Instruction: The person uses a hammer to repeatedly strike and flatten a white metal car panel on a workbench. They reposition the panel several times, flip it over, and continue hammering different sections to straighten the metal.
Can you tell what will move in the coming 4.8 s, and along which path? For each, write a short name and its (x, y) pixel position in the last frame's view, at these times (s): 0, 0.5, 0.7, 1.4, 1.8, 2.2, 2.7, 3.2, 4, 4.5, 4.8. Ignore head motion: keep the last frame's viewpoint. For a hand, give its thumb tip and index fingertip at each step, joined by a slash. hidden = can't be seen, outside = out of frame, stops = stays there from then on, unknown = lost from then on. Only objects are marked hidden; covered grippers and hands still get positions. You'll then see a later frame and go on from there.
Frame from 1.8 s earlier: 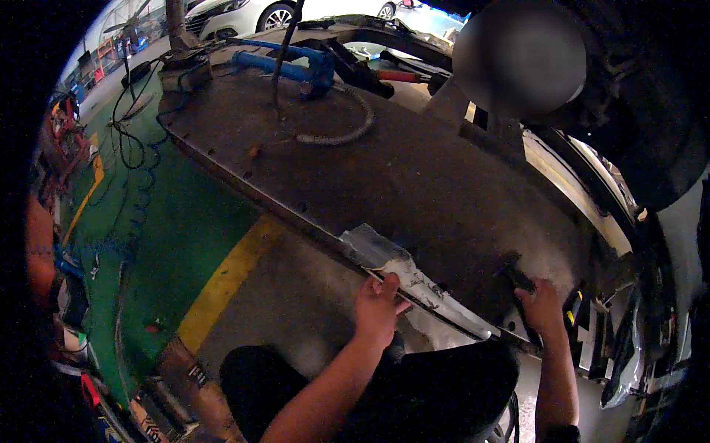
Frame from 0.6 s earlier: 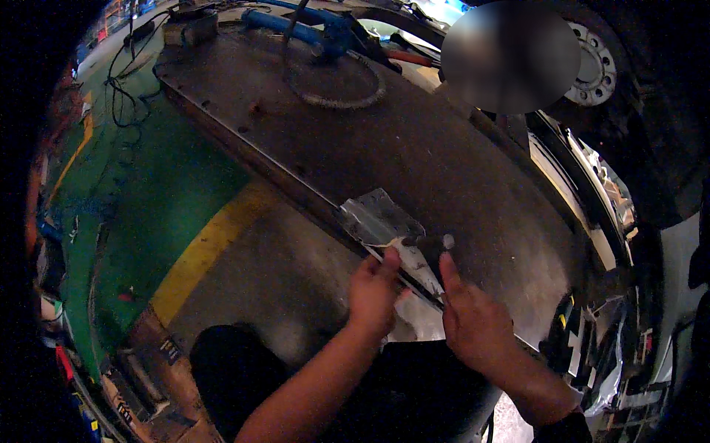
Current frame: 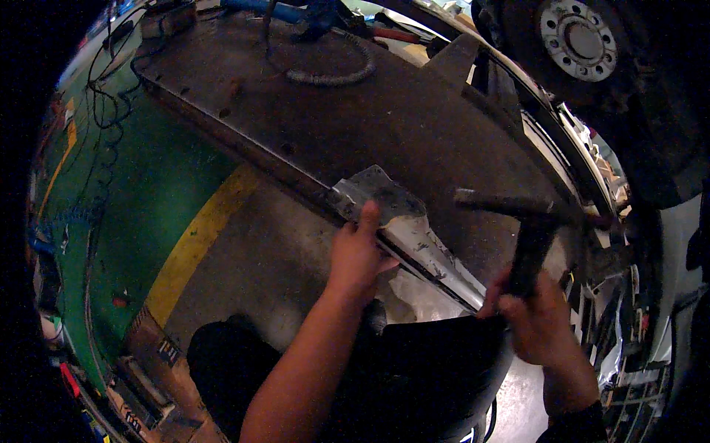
white and gray metal car panel: (406, 234) (403, 232) (408, 232) (403, 236) (389, 229) (394, 226) (396, 231) (396, 230) (404, 230) stops
black-handled hammer: (532, 244) (434, 245) (457, 254) (431, 242) (410, 223) (424, 222) (425, 242) (427, 236) (454, 261) (440, 263) (441, 263)
right hand: (491, 301)/(497, 271) (451, 304)/(454, 255) (451, 303)/(463, 254) (450, 302)/(455, 251) (439, 288)/(436, 232) (449, 291)/(450, 235) (446, 304)/(448, 253) (443, 297)/(449, 248) (456, 313)/(463, 267) (454, 319)/(458, 276) (450, 315)/(458, 275)

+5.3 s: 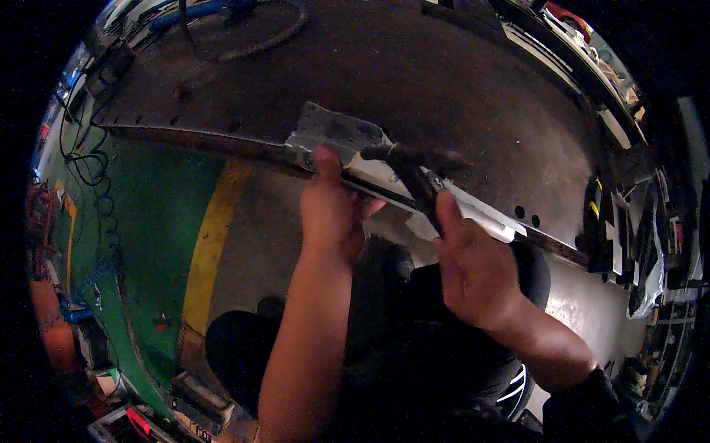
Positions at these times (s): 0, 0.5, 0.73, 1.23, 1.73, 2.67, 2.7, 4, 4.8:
black-handled hammer: (419, 187) (392, 170) (403, 171) (426, 188) (482, 214) (435, 199) (434, 199) (415, 178) (437, 196)
right hand: (441, 241)/(436, 187) (438, 236)/(423, 183) (437, 233)/(426, 180) (463, 248)/(460, 197) (483, 264)/(496, 218) (455, 253)/(452, 207) (456, 252)/(453, 206) (446, 238)/(439, 187) (454, 248)/(447, 196)

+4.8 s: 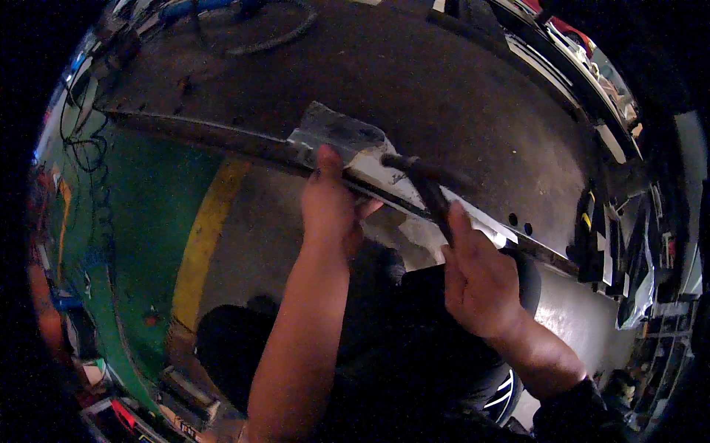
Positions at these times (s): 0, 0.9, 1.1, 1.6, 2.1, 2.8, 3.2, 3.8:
white and gray metal car panel: (376, 168) (391, 176) (405, 186) (277, 217) (320, 237) (345, 179) (393, 161) (281, 171)
black-handled hammer: (434, 199) (529, 175) (537, 168) (520, 160) (523, 170) stops
left hand: (328, 147)/(352, 155) (352, 153)/(368, 162) (374, 167)/(373, 169) (236, 209)/(244, 209) (291, 223)/(275, 210) (312, 198)/(284, 184) (380, 256)/(329, 188) (266, 236)/(287, 216)
right hand: (448, 251)/(444, 199) (526, 216)/(539, 185) (540, 192)/(548, 177) (524, 180)/(531, 166) (401, 237)/(349, 226) (363, 269)/(346, 255) (389, 264)/(377, 205) (378, 334)/(328, 246)

